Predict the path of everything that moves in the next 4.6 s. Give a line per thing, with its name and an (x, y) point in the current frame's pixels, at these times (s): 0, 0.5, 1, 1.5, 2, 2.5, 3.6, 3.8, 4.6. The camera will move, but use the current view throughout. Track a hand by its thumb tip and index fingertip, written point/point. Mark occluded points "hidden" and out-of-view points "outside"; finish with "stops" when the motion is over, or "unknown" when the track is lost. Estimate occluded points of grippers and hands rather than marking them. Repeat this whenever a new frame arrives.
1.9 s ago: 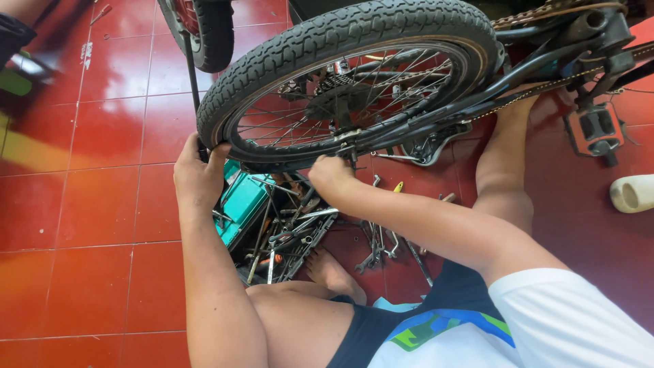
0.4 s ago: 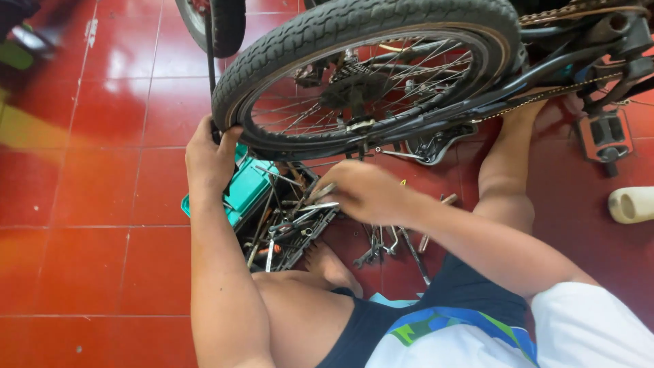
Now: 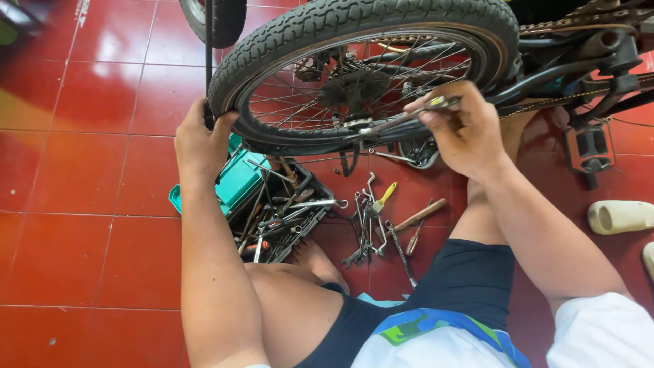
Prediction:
silver open-end wrench: (407, 116) (406, 115) (401, 110) (324, 149) (283, 170) (382, 164) (377, 164) (377, 163) (371, 168)
long black metal rod: (208, 66) (209, 73) (206, 70) (207, 61) (203, 60) (211, 71) (211, 76) (211, 77) (218, 79)
left hand: (239, 107)/(222, 109) (238, 119)/(220, 106) (234, 120)/(218, 106) (236, 111)/(218, 106) (235, 111)/(217, 106) (242, 111)/(219, 107) (243, 109)/(219, 105) (240, 106)/(219, 105) (249, 112)/(222, 103)
right hand: (417, 112)/(426, 99) (436, 114)/(442, 97) (418, 106)/(417, 86) (287, 151)/(266, 149) (304, 178)/(307, 176) (380, 160)/(374, 150) (361, 157)/(363, 156) (359, 157)/(364, 153) (350, 162)/(353, 154)

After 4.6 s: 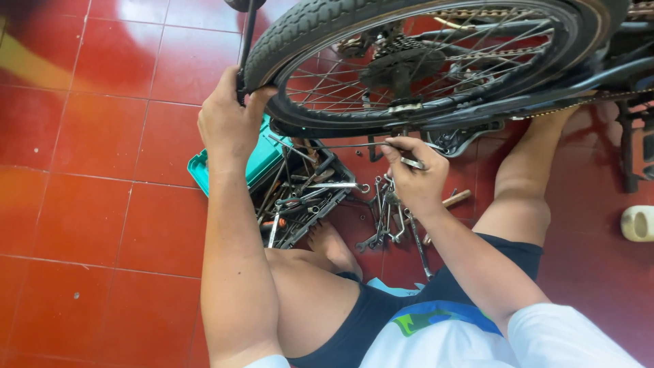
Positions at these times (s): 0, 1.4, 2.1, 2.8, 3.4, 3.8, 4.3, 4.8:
silver open-end wrench: (408, 160) (404, 157) (448, 174) (472, 118) (453, 109) (445, 115) (440, 120) (438, 118)
black bicycle: (465, 65) (465, 65) (465, 65) (465, 65) (467, 66) (468, 70) (467, 75) (474, 75)
long black metal rod: (246, 46) (244, 40) (251, 26) (253, 13) (254, 12) (246, 12) (233, 16) (230, 21)
left hand: (279, 87)/(249, 74) (272, 88)/(251, 80) (270, 92)/(254, 89) (265, 102)/(251, 95) (262, 107)/(248, 93) (255, 100)/(241, 82) (243, 94)/(228, 74) (249, 99)/(231, 77)
right hand: (385, 152)/(389, 143) (387, 142)/(385, 135) (450, 155)/(442, 157) (498, 127)/(491, 115) (481, 110)/(478, 100) (463, 116)/(464, 108) stops

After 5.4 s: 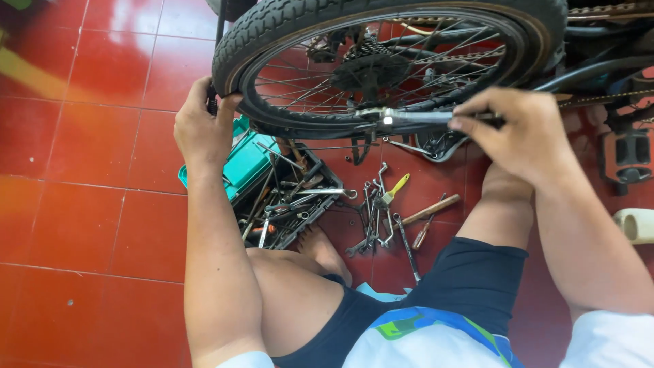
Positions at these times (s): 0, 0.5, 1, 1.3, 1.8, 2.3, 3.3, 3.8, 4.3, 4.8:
silver open-end wrench: (431, 118) (411, 138) (402, 159) (436, 154) (440, 154) (368, 201) (369, 229) stops
black bicycle: (434, 66) (441, 103) stops
long black metal rod: (219, 36) (221, 45) (219, 43) (215, 107) (213, 111) (218, 127) (228, 156) (233, 158) stops
long offset ring wrench: (408, 248) (408, 248) (408, 248) (408, 248) (408, 248) (408, 248) (408, 248) (408, 248) (408, 248) (407, 230)
left hand: (241, 97)/(218, 80) (247, 99)/(223, 84) (247, 102)/(227, 87) (245, 100)/(228, 91) (241, 103)/(226, 95) (234, 114)/(229, 107) (229, 94)/(224, 94) (243, 101)/(233, 99) (246, 105)/(232, 102) (246, 102)/(234, 95)
right hand: (454, 125)/(457, 109) (431, 147)/(431, 135) (408, 173)/(405, 168) (440, 168)/(429, 173) (429, 165)/(413, 162) (369, 208)/(368, 206) (399, 221)/(389, 212) (403, 215)/(400, 213) (415, 215)/(415, 214) (425, 217)/(425, 212)

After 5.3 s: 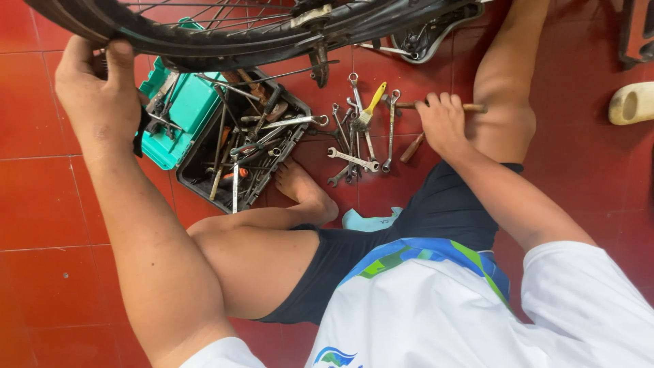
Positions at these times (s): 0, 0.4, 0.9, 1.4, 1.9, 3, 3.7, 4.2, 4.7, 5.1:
wooden-handled hammer: (434, 106) (437, 96) (422, 137) (379, 158) (361, 134) (449, 119) (288, 188) (353, 148) (338, 153) (420, 121)
black bicycle: (373, 10) (373, 10) (373, 10) (373, 10) (373, 10) outside outside outside outside outside
long black metal rod: (139, 128) (107, 64) (115, 69) (51, 24) (24, 10) (29, 44) (24, 42) (49, 54) (17, 46) (9, 37)
long offset ring wrench: (391, 131) (393, 135) (370, 172) stops
left hand: (125, 37)/(117, 39) (139, 37)/(121, 44) (142, 53)/(122, 55) (95, 37)/(82, 47) (125, 35)/(82, 34) (88, 35)/(26, 3) (82, 28)/outside (82, 20)/(38, 8) (57, 6)/outside (71, 22)/(31, 22)
right hand: (425, 110)/(422, 104) (429, 102)/(425, 96) (429, 139)/(425, 140) (391, 172)/(380, 161) (363, 160)/(355, 136) (420, 154)/(420, 130) (316, 212)/(306, 204) (357, 177)/(349, 168) (342, 182)/(333, 175) (413, 139)/(405, 137)

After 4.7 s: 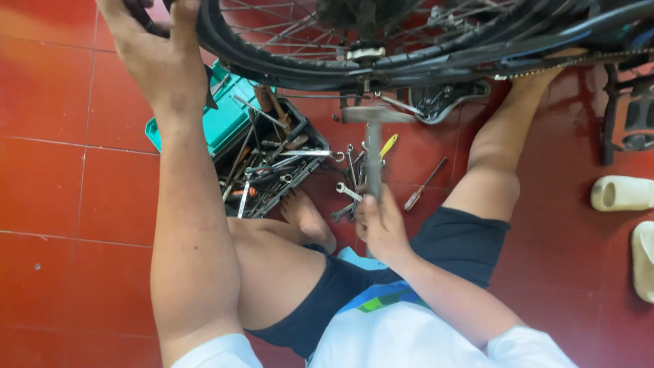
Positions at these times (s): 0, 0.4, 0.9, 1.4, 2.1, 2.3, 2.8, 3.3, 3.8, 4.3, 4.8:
wooden-handled hammer: (374, 169) (443, 155) (535, 172) (419, 149) (451, 105) (455, 99) (442, 85) (424, 92) (392, 112) (503, 124) outside
black bicycle: (434, 25) (437, 25) (433, 18) (444, 28) (437, 8) (437, 8) (437, 8) (435, 6) (430, 23) (437, 20) (439, 17)
long black metal rod: (143, 18) (145, 10) (156, 15) (151, 11) (147, 12) (154, 10) (145, 12) outside outside outside outside
left hand: outside (204, 10)/(161, 3) (210, 16)/(174, 13) (207, 19)/(169, 22) (202, 17)/(173, 30) (204, 17)/(179, 33) (196, 15)/outside (208, 27)/(181, 22) (204, 34)/(176, 39) (203, 35)/(173, 25) (203, 25)/(177, 23)
right hand: (366, 198)/(357, 191) (431, 172)/(423, 169) (494, 184)/(484, 168) (408, 177)/(402, 164) (463, 143)/(470, 109) (483, 135)/(486, 98) (461, 108)/(474, 86) (439, 107)/(443, 96) (401, 134)/(413, 137) (527, 134)/(544, 120) outside

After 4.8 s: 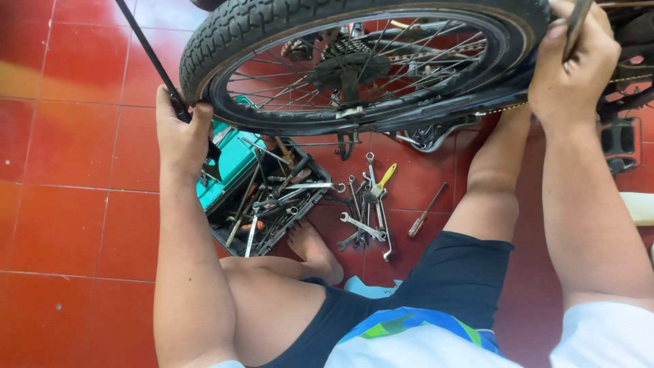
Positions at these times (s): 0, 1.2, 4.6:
wooden-handled hammer: (577, 20) (542, 34) (481, 22)
black bicycle: (414, 65) (406, 67) (403, 56)
long black metal rod: (153, 59) (154, 58) (275, 145)
left hand: (209, 103)/(190, 100) (207, 109)/(192, 104) (363, 191)/(317, 192)
right hand: (552, 22)/(541, 3) (508, 23)/(530, 46) (466, 17)/(481, 43)

